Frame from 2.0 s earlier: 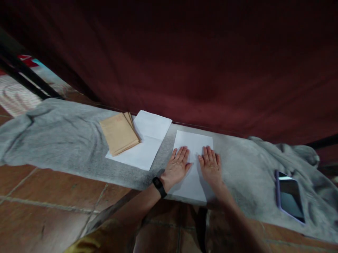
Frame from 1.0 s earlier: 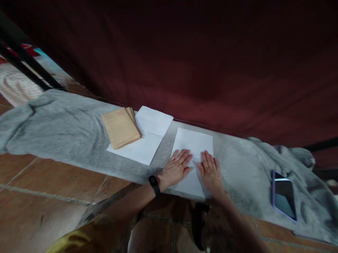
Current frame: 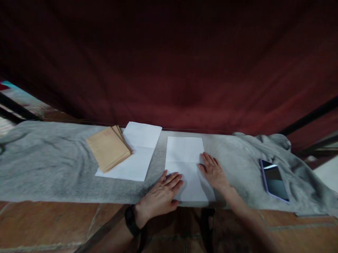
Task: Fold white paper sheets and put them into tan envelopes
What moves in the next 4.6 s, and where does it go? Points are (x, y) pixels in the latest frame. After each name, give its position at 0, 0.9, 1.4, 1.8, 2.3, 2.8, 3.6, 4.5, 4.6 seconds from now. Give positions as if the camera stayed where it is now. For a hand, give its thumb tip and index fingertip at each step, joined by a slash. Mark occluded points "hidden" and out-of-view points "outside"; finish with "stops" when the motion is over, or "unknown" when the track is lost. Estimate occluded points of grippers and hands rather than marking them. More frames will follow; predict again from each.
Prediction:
white paper sheet: (187, 166) (186, 151) (187, 157) (187, 162) stops
left hand: (178, 203)/(185, 184) (172, 157)/(170, 152) (169, 162)/(167, 151) (167, 166)/(169, 158) (189, 171)/(190, 160) (181, 162)/(178, 152) (184, 165)/(186, 154) (174, 158)/(170, 149) (174, 158)/(170, 148)
right hand: (200, 166)/(201, 156) (204, 160)/(203, 164) (206, 165)/(206, 168) (208, 168)/(207, 164) (189, 160)/(186, 152) (191, 158)/(194, 149) (186, 160)/(185, 152) (199, 158)/(203, 150) (200, 158)/(204, 149)

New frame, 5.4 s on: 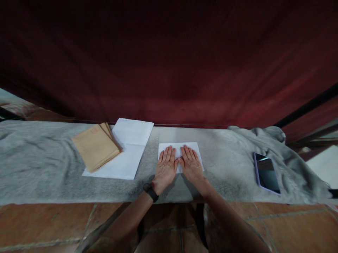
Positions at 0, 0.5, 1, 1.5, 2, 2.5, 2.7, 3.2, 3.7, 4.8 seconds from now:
left hand: (176, 161)/(174, 150) (171, 159)/(167, 148) (165, 158)/(161, 148) (176, 162)/(174, 150) (174, 161)/(174, 150) (172, 154)/(167, 144) (172, 152)/(166, 144) (179, 155)/(177, 146) (177, 156)/(179, 146) (170, 154)/(166, 144)
right hand: (181, 159)/(181, 149) (186, 158)/(188, 148) (193, 157)/(197, 147) (187, 156)/(190, 144) (180, 161)/(181, 150) (185, 157)/(187, 147) (186, 157)/(189, 147) (190, 156)/(194, 146) (180, 155)/(180, 147) (196, 154)/(200, 146)

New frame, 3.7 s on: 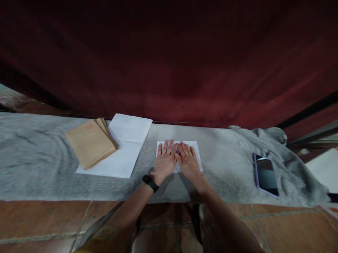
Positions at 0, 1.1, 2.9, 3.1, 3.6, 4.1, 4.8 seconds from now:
white paper sheet: (178, 157) (179, 156) (176, 151) (177, 158) (174, 163) stops
left hand: (175, 155)/(177, 145) (169, 152)/(164, 142) (164, 148)/(162, 143) (159, 151)/(156, 143) (156, 160)/(157, 149) (169, 164)/(171, 152) (162, 161)/(157, 149)
right hand: (178, 154)/(179, 146) (195, 153)/(200, 145) (192, 150)/(191, 149) (192, 151)/(190, 151) (189, 151)/(190, 141) (173, 161)/(174, 150) (185, 161)/(192, 150)

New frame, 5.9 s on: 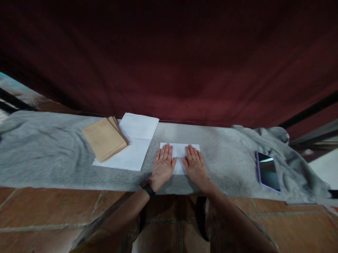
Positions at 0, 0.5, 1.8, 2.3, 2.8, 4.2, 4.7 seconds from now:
left hand: (174, 159)/(171, 147) (170, 158)/(166, 147) (176, 157)/(174, 146) (172, 158)/(168, 146) (173, 158)/(168, 146) (182, 167)/(182, 155) (176, 164)/(175, 151)
right hand: (183, 160)/(187, 149) (190, 158)/(195, 148) (183, 158)/(185, 147) (191, 158)/(193, 147) (201, 153)/(202, 149) (183, 161)/(182, 150) (183, 165)/(184, 152)

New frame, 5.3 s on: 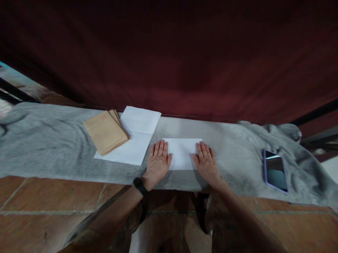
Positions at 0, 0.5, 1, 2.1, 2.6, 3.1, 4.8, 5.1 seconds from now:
left hand: (170, 155)/(167, 143) (180, 157)/(181, 146) (179, 154)/(178, 143) (173, 151)/(167, 140) (168, 145)/(165, 136) unknown
right hand: (194, 156)/(198, 145) (182, 155)/(181, 145) (182, 151)/(183, 141) (190, 151)/(193, 141) (192, 152)/(195, 142) (192, 151)/(195, 142) (200, 159)/(199, 160) (201, 160)/(201, 163)

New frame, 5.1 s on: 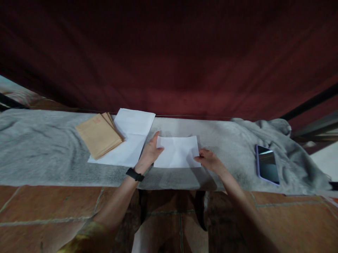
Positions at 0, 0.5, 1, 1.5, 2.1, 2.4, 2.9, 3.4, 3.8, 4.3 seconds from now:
left hand: (161, 148)/(158, 133) (178, 152)/(177, 143) (177, 153)/(178, 144) (177, 151)/(178, 141) (176, 150)/(177, 141) (177, 151)/(178, 141) (176, 151)/(177, 142) (178, 152)/(180, 141) (174, 152)/(176, 142) (167, 149)/(163, 139)
right hand: (196, 159)/(197, 161) (190, 147)/(188, 143) (177, 148)/(179, 140) (178, 145)/(179, 139) (178, 147)/(179, 139) (180, 149)/(179, 140) (181, 150)/(181, 141) (178, 146)/(179, 138) (179, 149)/(180, 140) (189, 150)/(194, 140)

